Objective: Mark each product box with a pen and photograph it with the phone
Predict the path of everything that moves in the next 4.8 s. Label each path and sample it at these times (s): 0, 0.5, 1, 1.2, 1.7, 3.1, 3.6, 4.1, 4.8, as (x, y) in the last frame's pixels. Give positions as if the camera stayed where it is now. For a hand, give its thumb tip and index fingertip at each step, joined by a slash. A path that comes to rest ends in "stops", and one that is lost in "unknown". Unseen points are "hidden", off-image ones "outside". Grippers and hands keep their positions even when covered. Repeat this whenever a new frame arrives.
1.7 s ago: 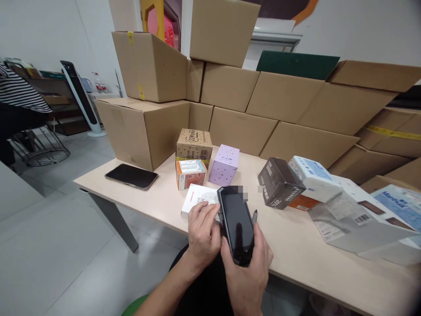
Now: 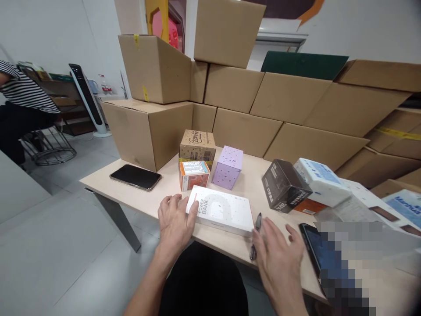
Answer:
white power bank box: (220, 209) (232, 214) (264, 182) (287, 176) (260, 180) (265, 180) stops
purple patterned tea box: (228, 167) (228, 167) (228, 167) (228, 167) (228, 167) (232, 208) stops
left hand: (193, 204)/(190, 198) (197, 203)/(197, 188) (204, 204)/(204, 194) (205, 206)/(206, 196) (208, 210)/(211, 200) (195, 205)/(200, 195) (197, 205)/(206, 194) (199, 205)/(203, 188) (182, 195)/(200, 190)
right hand: (254, 234)/(260, 221) (268, 225)/(279, 208) (290, 199)/(305, 189) (311, 198)/(329, 190) (266, 184)/(274, 179) (259, 202)/(261, 189) (262, 193)/(248, 203) (269, 203)/(252, 189) (243, 236)/(267, 195)

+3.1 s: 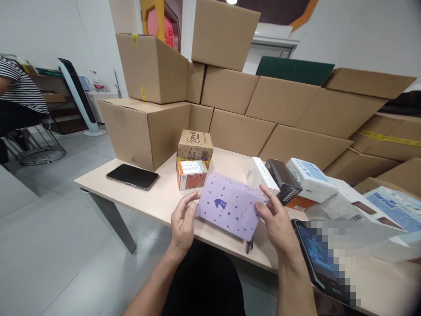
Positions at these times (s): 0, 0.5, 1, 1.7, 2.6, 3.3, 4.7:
purple patterned tea box: (230, 205) (229, 205) (228, 205) (227, 205) (235, 195) (225, 198) (229, 204)
black and clear pen: (249, 245) (249, 245) (249, 245) (249, 245) (249, 245) (249, 245) (291, 212)
left hand: (194, 203)/(198, 194) (196, 203)/(204, 192) (198, 202)/(202, 187) (182, 194)/(198, 189) (198, 198)/(198, 181) (207, 203)/(199, 182) (226, 219)/(233, 213)
right hand: (255, 199)/(257, 187) (258, 191)/(244, 200) (264, 200)/(248, 188) (240, 232)/(262, 193) (256, 204)/(253, 190) (244, 216)/(239, 205) (279, 205)/(275, 203)

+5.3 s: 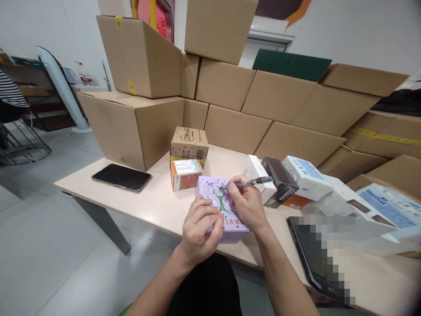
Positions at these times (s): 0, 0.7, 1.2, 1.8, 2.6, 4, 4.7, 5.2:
rugged black phone: (314, 255) (314, 255) (314, 255) (314, 255) (309, 253) (231, 208) stops
purple patterned tea box: (222, 208) (222, 208) (224, 208) (226, 206) (224, 207) (209, 204) stops
black and clear pen: (247, 183) (246, 184) (281, 208) (245, 231) (245, 226) stops
left hand: (219, 218)/(225, 219) (218, 218)/(225, 219) (219, 217)/(225, 218) (221, 216)/(224, 214) (216, 219)/(223, 212) (211, 215)/(212, 191) stops
right hand: (229, 182)/(230, 189) (227, 183)/(228, 191) (260, 196)/(256, 190) (256, 224)/(244, 208) (301, 259)/(330, 255) (220, 225)/(249, 204) stops

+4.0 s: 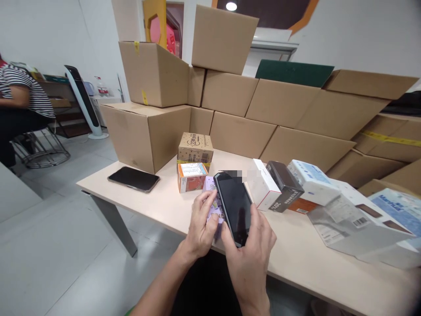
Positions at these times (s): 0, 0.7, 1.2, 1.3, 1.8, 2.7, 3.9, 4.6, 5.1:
rugged black phone: (234, 206) (236, 207) (235, 207) (235, 207) (235, 208) (309, 250) (315, 252) stops
purple patterned tea box: (213, 203) (214, 202) (214, 203) (214, 203) (214, 203) (229, 207) (247, 176) stops
small orange product box: (193, 177) (193, 177) (193, 177) (193, 177) (193, 177) (193, 177) (193, 177) (196, 177) (224, 200)
left hand: (215, 214)/(216, 191) (215, 213)/(217, 191) (216, 214)/(216, 191) (216, 214)/(216, 191) (215, 214)/(215, 191) (214, 214)/(215, 194) (243, 183)/(241, 170) (194, 185)/(192, 167) (227, 216)/(217, 189)
right hand: (224, 223)/(252, 204) (225, 223)/(253, 204) (224, 223)/(255, 204) (224, 223)/(255, 204) (224, 223)/(255, 204) (300, 260)/(335, 250) (266, 237)/(264, 230) (264, 237)/(261, 231) (265, 233)/(263, 229)

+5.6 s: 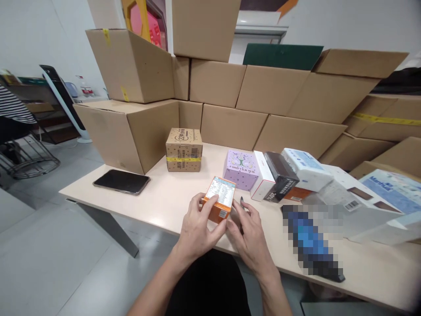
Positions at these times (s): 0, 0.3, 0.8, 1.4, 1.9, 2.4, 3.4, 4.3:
small orange product box: (219, 199) (223, 200) (225, 201) (218, 198) (216, 198) (214, 200) (217, 202) (221, 208)
black and clear pen: (241, 209) (241, 209) (241, 209) (241, 209) (241, 209) (241, 209) (246, 219) (265, 197)
left hand: (221, 219)/(217, 196) (210, 220)/(221, 203) (215, 215)/(214, 196) (210, 213)/(215, 199) (207, 214)/(204, 192) (210, 220)/(210, 195) (212, 218)/(215, 202) (222, 224)/(222, 208)
right hand: (227, 221)/(230, 199) (227, 222)/(231, 200) (237, 220)/(237, 207) (231, 221)/(233, 203) (227, 223)/(231, 201) (225, 225)/(227, 211) (244, 219)/(242, 205) (257, 186)/(248, 183)

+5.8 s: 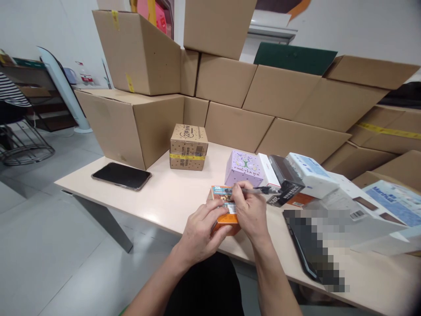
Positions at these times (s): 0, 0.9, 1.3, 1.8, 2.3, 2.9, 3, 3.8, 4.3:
rugged black phone: (310, 246) (310, 246) (310, 246) (305, 242) (301, 249) (248, 218) (239, 215) stops
black and clear pen: (255, 190) (256, 220) (247, 219) (257, 222) (257, 222) hidden hidden hidden hidden
left hand: (227, 226)/(229, 210) (226, 225)/(229, 210) (226, 224)/(229, 208) (225, 222)/(228, 206) (225, 223)/(228, 206) (221, 223)/(219, 196) (220, 223)/(215, 194) (218, 223)/(218, 193) (218, 223)/(220, 193)
right hand: (235, 184)/(232, 194) (261, 217)/(248, 200) (252, 214)/(241, 201) (292, 250)/(324, 244) (291, 258)/(322, 248) (234, 233)/(267, 213) (229, 229)/(259, 209) (225, 228)/(254, 210) (224, 227)/(253, 211)

